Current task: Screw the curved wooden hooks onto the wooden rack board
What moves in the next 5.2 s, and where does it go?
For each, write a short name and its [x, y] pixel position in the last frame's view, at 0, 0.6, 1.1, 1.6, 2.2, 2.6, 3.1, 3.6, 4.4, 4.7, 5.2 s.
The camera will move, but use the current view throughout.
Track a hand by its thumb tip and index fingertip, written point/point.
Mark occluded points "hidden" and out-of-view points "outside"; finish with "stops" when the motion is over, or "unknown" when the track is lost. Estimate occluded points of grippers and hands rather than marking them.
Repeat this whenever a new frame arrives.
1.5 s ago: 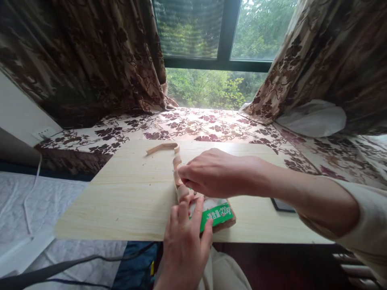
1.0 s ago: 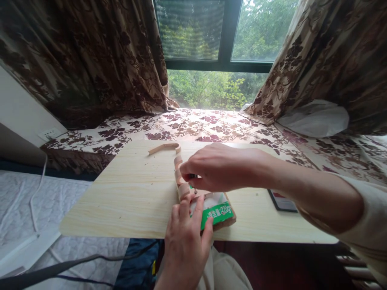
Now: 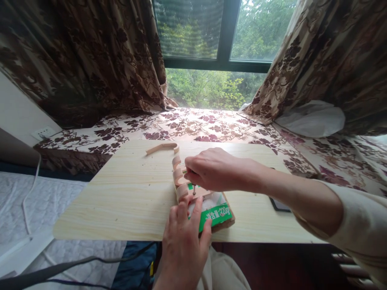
right hand: [189, 172]/[195, 174] [189, 174]/[195, 178] [197, 177]/[193, 181] [197, 182]/[195, 187] [201, 177]/[194, 183] [192, 175]/[196, 173] [193, 174]/[197, 175] [189, 178]/[190, 179] [188, 173]/[196, 174] [193, 182]/[197, 188] [191, 179]/[196, 183]

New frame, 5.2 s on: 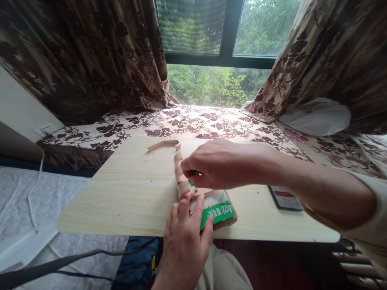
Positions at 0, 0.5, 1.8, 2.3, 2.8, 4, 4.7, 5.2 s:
black-handled screwdriver: [193, 174] [194, 172] [195, 172] [196, 170] [205, 175] [221, 205] [221, 199] [233, 187]
left hand: [204, 217]/[202, 194] [205, 215]/[202, 194] [206, 217]/[202, 195] [205, 215]/[202, 195] [205, 218]/[202, 195] [186, 197]/[180, 187] [157, 149]/[150, 146] [157, 146]/[150, 144]
right hand: [193, 175]/[198, 180] [188, 172]/[196, 172] [190, 172]/[196, 173] [191, 170]/[195, 169] [204, 175]/[212, 175] [226, 209]/[220, 206] [223, 203]/[219, 201] [238, 186]/[231, 201]

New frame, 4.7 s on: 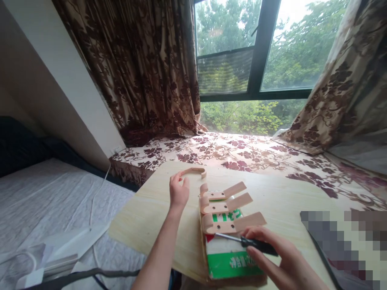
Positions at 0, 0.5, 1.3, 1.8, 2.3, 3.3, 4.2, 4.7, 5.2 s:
black-handled screwdriver: [247, 242] [261, 231] [267, 231] [272, 223] [274, 244] [284, 255] [288, 259] [287, 262] [285, 259]
curved wooden hook: [192, 170] [194, 168] [259, 211] [257, 212] [243, 235] [238, 248] stops
left hand: [189, 175]/[183, 171] [188, 170]/[183, 168] [249, 226]/[249, 223] [229, 231]/[228, 214] [220, 270]/[209, 235] [214, 257]/[215, 244] [215, 259]/[216, 246] [214, 259]/[213, 245] [213, 258]/[212, 244]
right hand: [249, 248]/[245, 244] [267, 233]/[259, 248] [257, 232]/[258, 228] [261, 225]/[256, 206] [253, 228]/[258, 242] [262, 237]/[263, 241] [263, 240]/[265, 243] [261, 239]/[263, 243] [261, 237]/[263, 240]

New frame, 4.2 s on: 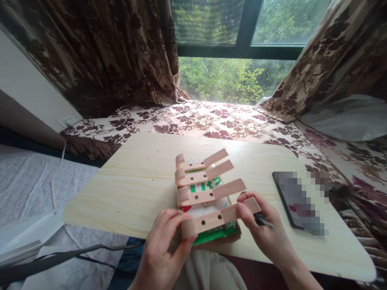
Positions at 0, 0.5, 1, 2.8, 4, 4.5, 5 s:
black-handled screwdriver: [261, 220] [260, 223] [259, 220] [258, 223] [255, 221] [254, 223] [251, 221]
curved wooden hook: [215, 219] [215, 219] [213, 217] [217, 220] [214, 217] [219, 215] [225, 213]
small metal screw: hidden hidden hidden [181, 169] [177, 198] hidden hidden
left hand: [190, 233]/[191, 221] [188, 232]/[188, 219] [188, 231]/[187, 218] [183, 162]/[180, 158] [174, 203]/[183, 200] [194, 212]/[204, 209] [216, 210]/[217, 222]

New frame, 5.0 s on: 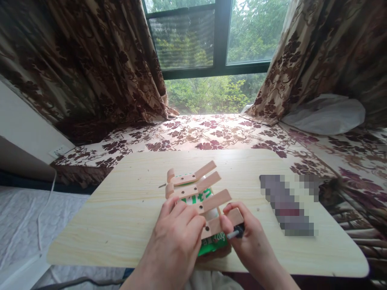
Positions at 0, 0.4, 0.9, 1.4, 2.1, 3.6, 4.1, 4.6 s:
black-handled screwdriver: [238, 231] [237, 231] [238, 231] [254, 238] [233, 228] [216, 226] [218, 214] [217, 223]
curved wooden hook: [210, 226] [216, 225] [217, 225] [218, 225] [221, 223] [217, 227] stops
left hand: [199, 225]/[202, 237] [212, 223]/[210, 234] [214, 220]/[214, 234] [212, 222]/[211, 235] [208, 222]/[218, 212] [218, 220]/[221, 215] [213, 221]/[212, 228] [216, 218]/[219, 216]
right hand: [223, 216]/[225, 218] [223, 217]/[224, 216] [223, 216]/[225, 216] [240, 235]/[238, 212] [244, 232]/[237, 237] [224, 215]/[238, 234] [222, 216]/[223, 218] [218, 216]/[227, 223]

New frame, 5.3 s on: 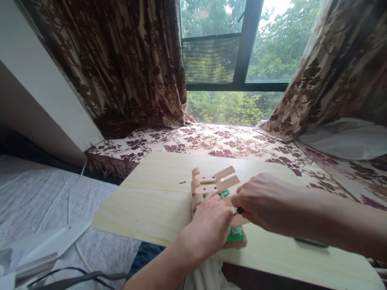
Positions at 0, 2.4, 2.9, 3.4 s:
black-handled screwdriver: [240, 210] [241, 200] [237, 207] [242, 205]
left hand: [235, 217]/[231, 224] [230, 215]/[232, 219] stops
right hand: [248, 209]/[247, 215] [244, 208]/[245, 210] [241, 203]/[248, 205] [242, 208]/[249, 209]

